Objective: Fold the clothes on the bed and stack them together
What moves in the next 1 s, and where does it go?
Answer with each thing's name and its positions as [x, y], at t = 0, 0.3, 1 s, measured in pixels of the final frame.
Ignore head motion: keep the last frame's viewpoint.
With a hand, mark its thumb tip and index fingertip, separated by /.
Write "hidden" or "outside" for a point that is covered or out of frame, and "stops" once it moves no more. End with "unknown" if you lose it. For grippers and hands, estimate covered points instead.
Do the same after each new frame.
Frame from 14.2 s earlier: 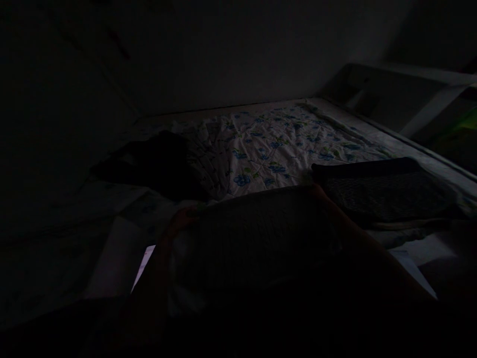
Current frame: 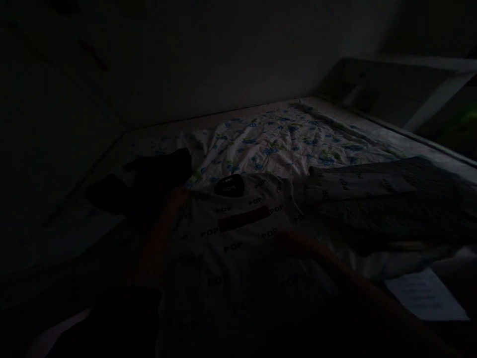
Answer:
gray POP-print T-shirt: [242, 249] [243, 246] [257, 234]
left hand: [191, 195]/[189, 196] [212, 190]/[214, 185] [252, 170]/[250, 170]

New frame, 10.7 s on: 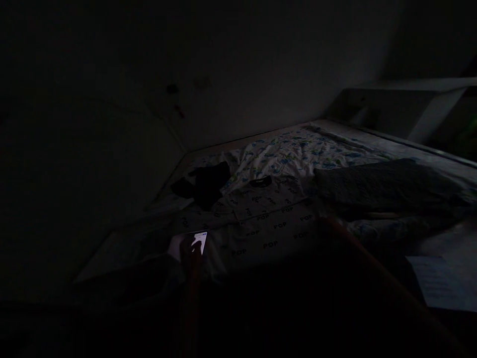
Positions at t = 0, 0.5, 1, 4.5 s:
right hand: [317, 229]/[315, 226] [313, 224]/[311, 218] [305, 226]/[306, 218] [299, 191]/[301, 190]

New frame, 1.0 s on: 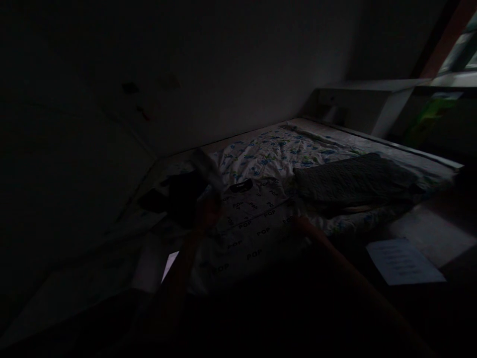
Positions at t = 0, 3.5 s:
right hand: [289, 230]/[289, 221] [281, 194]/[283, 193]

